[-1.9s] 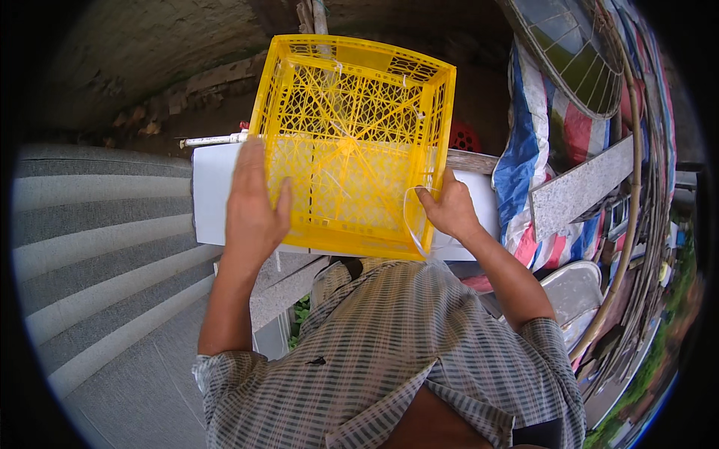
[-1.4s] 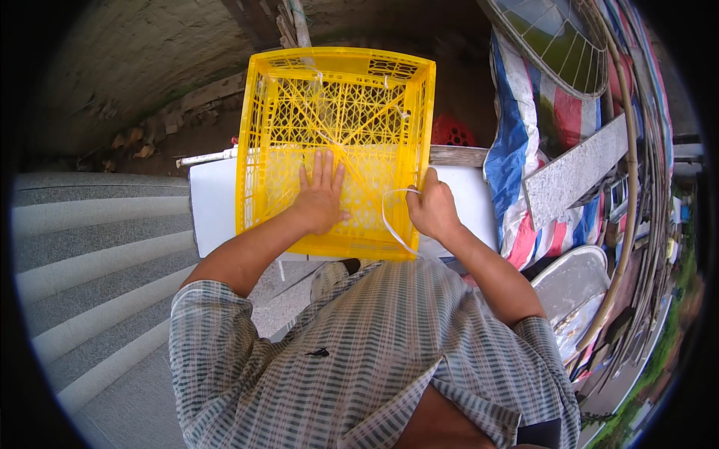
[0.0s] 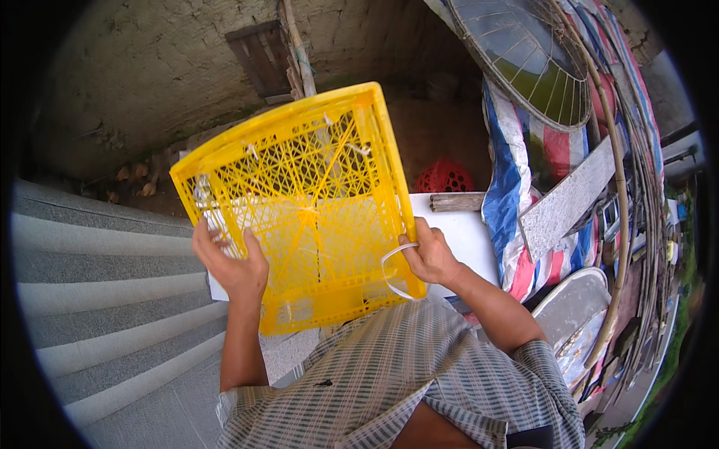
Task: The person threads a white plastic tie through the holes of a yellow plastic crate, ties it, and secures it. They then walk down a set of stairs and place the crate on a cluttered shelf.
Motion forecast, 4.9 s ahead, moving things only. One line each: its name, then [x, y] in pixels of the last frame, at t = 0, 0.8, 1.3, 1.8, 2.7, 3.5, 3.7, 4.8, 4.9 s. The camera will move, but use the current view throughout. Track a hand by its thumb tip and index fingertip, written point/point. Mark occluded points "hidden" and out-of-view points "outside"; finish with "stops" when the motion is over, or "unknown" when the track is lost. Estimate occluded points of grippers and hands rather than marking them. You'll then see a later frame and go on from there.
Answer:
yellow plastic crate: [306, 211] [308, 64] [378, 86] [365, 117] [331, 56] [330, 63] [330, 67] [324, 66] [324, 66]
white plastic tie strip: [389, 257] [433, 153] [473, 222] [466, 250] [401, 224] [407, 233] stops
left hand: [242, 233]/[204, 216] [173, 104]/[176, 95] [234, 95]/[228, 73] [220, 145]/[250, 130] [295, 60]/[305, 68] [296, 62]/[299, 63] [295, 62]/[297, 64] [280, 75]/[283, 77] [274, 84]/[278, 83]
right hand: [402, 241]/[409, 228] [452, 141]/[444, 139] [489, 161]/[455, 157] [471, 170]/[451, 158] [420, 210]/[420, 201] [427, 226]/[426, 215] stops

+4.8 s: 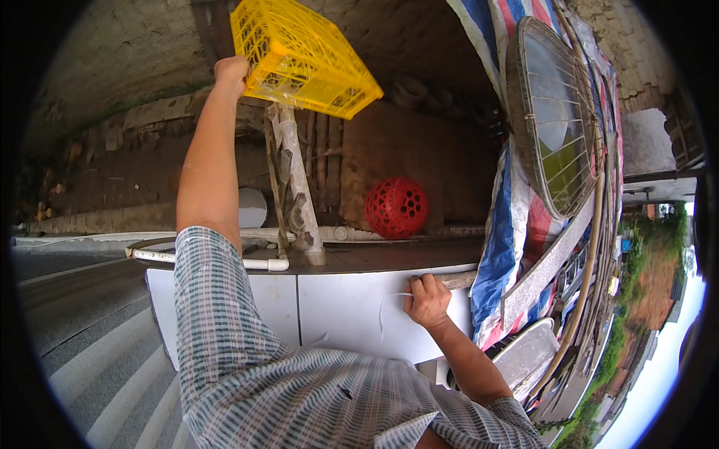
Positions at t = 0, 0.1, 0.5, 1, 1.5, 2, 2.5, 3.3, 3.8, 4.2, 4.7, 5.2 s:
yellow plastic crate: [303, 58] [304, 57] [306, 55] [277, 57] [296, 45] [307, 9] [452, 63] [456, 262] [402, 262] [389, 267] [381, 236] [381, 201]
white plastic tie strip: [388, 297] [388, 297] [390, 297] [388, 296] [388, 294] [376, 283] [382, 287] [450, 337] [445, 326] [440, 314] [435, 300] [414, 316]
left hand: [244, 62]/[247, 64] [233, 72]/[237, 71] [233, 80]/[245, 78] [201, 75]/[211, 72] [258, 55]/[264, 54] [286, 5]/[283, 14] [402, 139]/[393, 120] [412, 353]/[413, 351] [370, 370]/[338, 366] [345, 347]/[335, 310] [354, 319]/[340, 286] [396, 258]/[357, 235]
right hand: [411, 287]/[413, 281] [411, 287]/[413, 281] [412, 287]/[414, 282] [409, 285]/[411, 282] [406, 289]/[409, 285] [390, 284]/[397, 280] [403, 275]/[408, 277] [468, 327]/[472, 314] [452, 321]/[444, 319] [449, 304]/[440, 306] [437, 289]/[436, 281] [418, 302]/[420, 291]

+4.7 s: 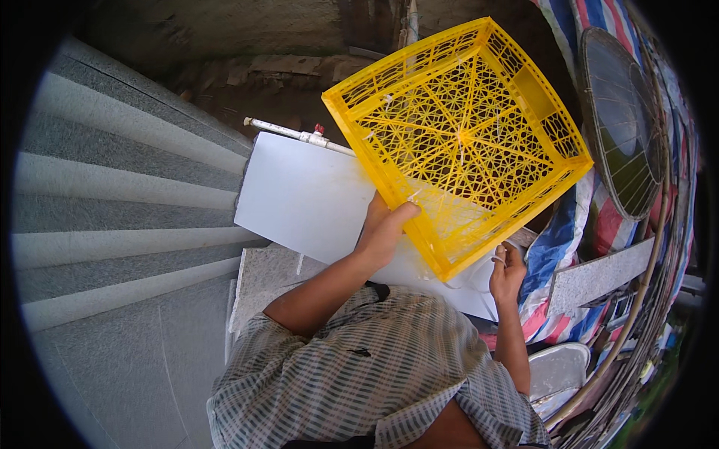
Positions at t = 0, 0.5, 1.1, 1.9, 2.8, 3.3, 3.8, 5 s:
yellow plastic crate: [462, 140] [469, 118] [480, 123] [476, 134] [451, 166] [448, 169] [448, 172] [451, 175]
white plastic tie strip: [494, 259] [469, 270] [456, 278] [451, 271] [454, 277] [455, 280] [454, 278] [450, 275]
left hand: [414, 209]/[414, 180] [470, 164]/[443, 144] [476, 163]/[452, 148] [465, 146]/[456, 151] [456, 170]/[446, 182] [455, 173]/[442, 186] [455, 175]/[441, 188] [453, 181]/[442, 191]
right hand: [500, 247]/[501, 242] [478, 258]/[484, 247] [469, 264]/[477, 255] [466, 261]/[475, 252] [468, 265]/[476, 252] stops

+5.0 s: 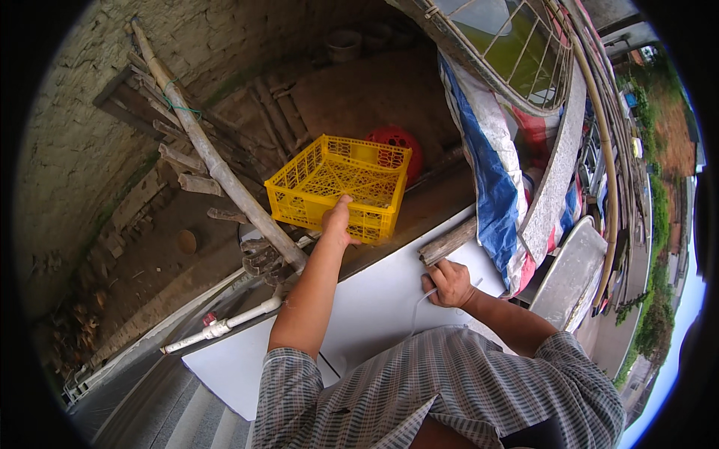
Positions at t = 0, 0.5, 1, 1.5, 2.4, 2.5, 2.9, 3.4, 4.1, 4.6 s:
yellow plastic crate: [342, 186] [337, 184] [341, 185] [337, 184] [342, 188] [342, 188] [340, 187] [339, 176] [341, 173] [345, 169]

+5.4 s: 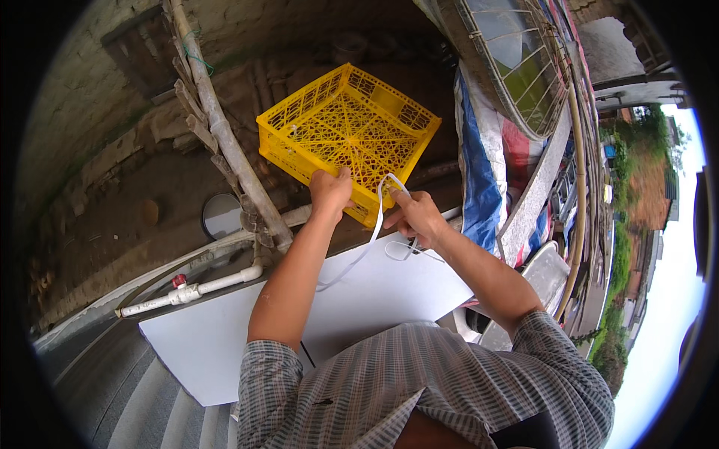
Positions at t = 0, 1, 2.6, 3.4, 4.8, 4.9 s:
yellow plastic crate: [349, 141] [321, 173] [302, 174] [304, 181] [299, 127] [298, 143]
white plastic tie strip: [382, 191] [344, 180] [303, 181] [298, 186] [292, 140] [294, 153]
left hand: [347, 169]/[342, 171] [313, 257]/[301, 243] [313, 276]/[307, 269] [308, 277]/[305, 270] stops
right hand: [390, 190]/[389, 208] [363, 182]/[354, 191] [323, 189]/[319, 195] [318, 195]/[312, 202] [308, 154]/[305, 156] [305, 166]/[302, 166]

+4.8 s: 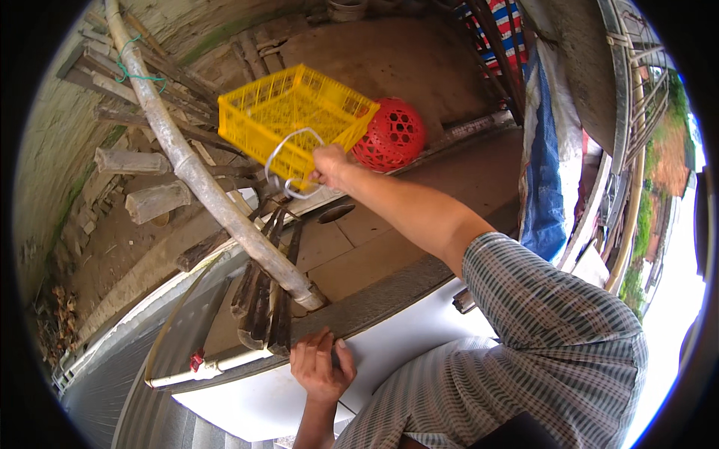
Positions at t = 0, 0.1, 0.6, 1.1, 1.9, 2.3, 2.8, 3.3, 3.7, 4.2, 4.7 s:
yellow plastic crate: [294, 123] [297, 144] [303, 169] [298, 149] [452, 111] [445, 119] [445, 119] hidden hidden hidden hidden
white plastic tie strip: [290, 137] [295, 152] [295, 179] [298, 160] [460, 122] [376, 155] [329, 163] [555, 211] [611, 220] [608, 230] [598, 335]
long bamboo pole: [639, 146] [639, 146] [639, 146] [639, 146] [639, 146] [639, 146] [639, 146] [639, 146] [625, 111] [637, 126] [658, 206]
left hand: [336, 342]/[330, 336] [335, 342]/[330, 336] [333, 344]/[328, 337] [333, 344]/[325, 338] [331, 344]/[323, 337] [330, 343]/[324, 337] [325, 339]/[320, 333] [314, 317]/[308, 315] [298, 307]/[293, 301] [424, 298]/[423, 289] [642, 298]/[644, 259]
right hand: [313, 152]/[309, 155] [311, 167]/[307, 167] [311, 190]/[307, 196] [313, 173]/[311, 174] [460, 120]/[467, 126] [381, 149]/[394, 152] [336, 173]/[337, 169] [588, 210]/[595, 198] [607, 223]/[619, 224] [611, 235]/[614, 230] [596, 335]/[601, 331]

